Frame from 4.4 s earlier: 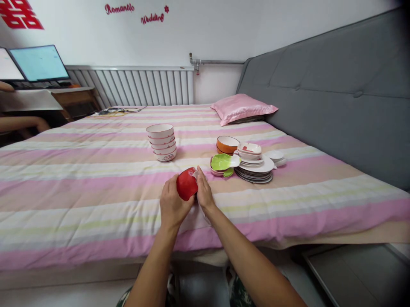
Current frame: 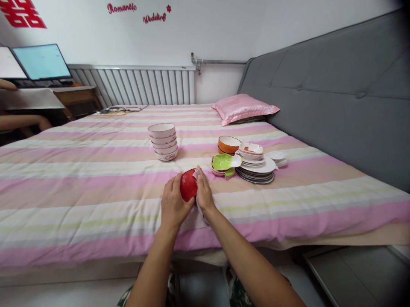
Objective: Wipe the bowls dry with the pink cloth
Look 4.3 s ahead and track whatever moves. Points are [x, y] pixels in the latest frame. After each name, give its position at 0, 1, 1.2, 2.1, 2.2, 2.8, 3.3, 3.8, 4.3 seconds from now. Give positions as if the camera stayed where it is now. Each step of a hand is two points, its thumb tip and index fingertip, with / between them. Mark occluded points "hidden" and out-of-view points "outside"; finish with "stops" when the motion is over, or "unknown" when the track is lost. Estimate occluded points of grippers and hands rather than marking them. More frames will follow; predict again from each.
red bowl: [189, 185] [185, 184] [185, 185] [187, 187] [188, 187] [186, 184] [183, 183] [181, 182] [183, 186]
pink cloth: [197, 203] [195, 195] [195, 194] [194, 208] [195, 209] [196, 203] [194, 197] [196, 192] [194, 193]
left hand: [191, 194]/[181, 173] [183, 189]/[176, 173] [183, 189]/[179, 175] [191, 195]/[184, 175] [191, 195]/[183, 175] [188, 193]/[179, 174] [187, 191]/[174, 173] [180, 188]/[172, 174] [181, 188]/[177, 175]
right hand: [200, 175]/[197, 166] [185, 190]/[186, 174] [184, 189]/[183, 173] [195, 176]/[191, 164] [196, 174]/[192, 164] [199, 176]/[197, 166] [194, 184]/[196, 173] [182, 194]/[182, 177] [183, 188]/[181, 172]

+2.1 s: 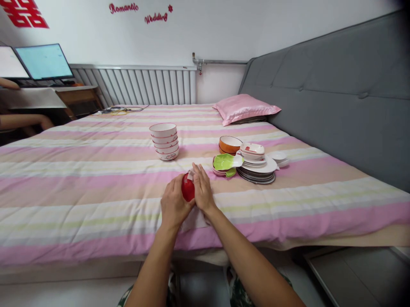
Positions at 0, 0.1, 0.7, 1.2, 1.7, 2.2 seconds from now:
red bowl: [189, 187] [189, 187] [188, 184] [185, 182] [183, 181] [184, 185]
pink cloth: [196, 207] [196, 208] [198, 203] [196, 197] [198, 192] [195, 192]
left hand: [193, 194]/[185, 174] [192, 194]/[185, 174] [190, 192]/[181, 173] [188, 190]/[176, 172] [182, 187]/[174, 173] [183, 188]/[179, 174]
right hand: [196, 175]/[192, 163] [198, 174]/[193, 163] [200, 176]/[198, 166] [195, 184]/[197, 172] [184, 193]/[184, 176] [184, 188]/[182, 172]

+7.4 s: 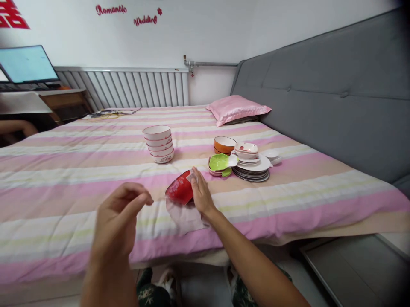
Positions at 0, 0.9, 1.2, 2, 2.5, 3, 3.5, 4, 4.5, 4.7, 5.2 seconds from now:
pink cloth: [189, 213] [192, 215] [191, 214] [189, 204] [189, 214] [189, 207] [192, 215] [191, 216] [189, 206] [189, 200] [189, 195]
left hand: [152, 190]/[148, 191] [185, 197]/[178, 198] [185, 197]/[179, 199] [177, 201]/[176, 194] [187, 198]/[186, 200] [184, 191]/[182, 193] [186, 202]/[184, 197] [184, 203]/[185, 201] [184, 199]/[181, 204] stops
right hand: [193, 178]/[192, 167] [196, 177]/[194, 167] [189, 184]/[188, 168] [184, 188]/[181, 172] [188, 184]/[187, 169] [185, 188]/[182, 172] [190, 183]/[186, 169] [190, 183]/[187, 169] [185, 188]/[182, 172] [182, 191]/[179, 174] [190, 183]/[188, 168]

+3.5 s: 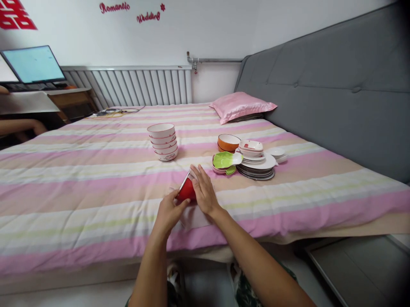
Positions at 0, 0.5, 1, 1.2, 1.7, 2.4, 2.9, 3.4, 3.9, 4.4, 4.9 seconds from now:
pink cloth: [197, 211] [196, 212] [193, 202] [194, 196] [193, 191] [193, 200] [193, 199] [194, 199] stops
left hand: [190, 199]/[189, 194] [189, 199]/[189, 197] [189, 196]/[185, 200] [188, 195]/[185, 198] [189, 197]/[186, 200] [187, 211]/[186, 212] [185, 212]/[185, 213] [187, 213]/[186, 214] [195, 212]/[187, 215] [193, 208]/[187, 210] [196, 213]/[188, 214]
right hand: [194, 180]/[191, 166] [194, 179]/[191, 166] [190, 184]/[186, 169] [187, 187]/[183, 171] [195, 180]/[192, 165] [188, 186]/[185, 171] [177, 196]/[184, 173] [184, 188]/[184, 174] [188, 183]/[185, 173] stops

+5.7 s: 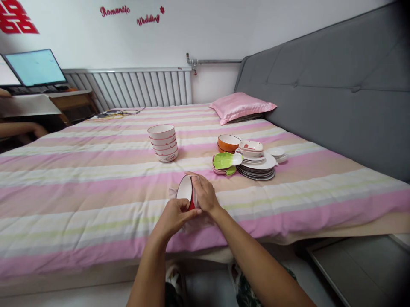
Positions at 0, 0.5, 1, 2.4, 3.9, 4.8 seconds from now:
red bowl: [187, 193] [188, 192] [189, 190] [183, 190] [175, 190] [170, 191]
pink cloth: [199, 211] [201, 211] [201, 209] [193, 206] [193, 207] [192, 198]
left hand: [202, 210]/[188, 215] [201, 207]/[188, 216] [200, 202]/[188, 213] [184, 187]/[183, 194] [170, 184]/[173, 187] [160, 184]/[165, 185]
right hand: [195, 176]/[185, 173] [197, 173]/[187, 172] [200, 173]/[189, 173] [192, 179]/[188, 173] [192, 184]/[181, 185] [192, 191]/[190, 205]

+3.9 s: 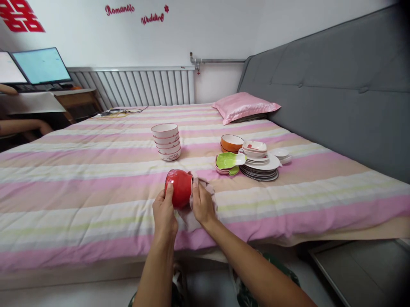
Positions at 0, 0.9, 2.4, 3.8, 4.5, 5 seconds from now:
pink cloth: [197, 206] [195, 197] [197, 198] [197, 208] [196, 204] [199, 208]
left hand: [174, 182]/[176, 185] [164, 182]/[169, 184] [176, 182]/[179, 182] [169, 181]/[174, 179] [177, 181]/[179, 181] [186, 184]/[187, 184]
right hand: [196, 183]/[185, 184] [195, 189]/[193, 203] [188, 191]/[183, 176] [203, 177]/[197, 192] [201, 179]/[194, 183] [197, 179]/[192, 177]

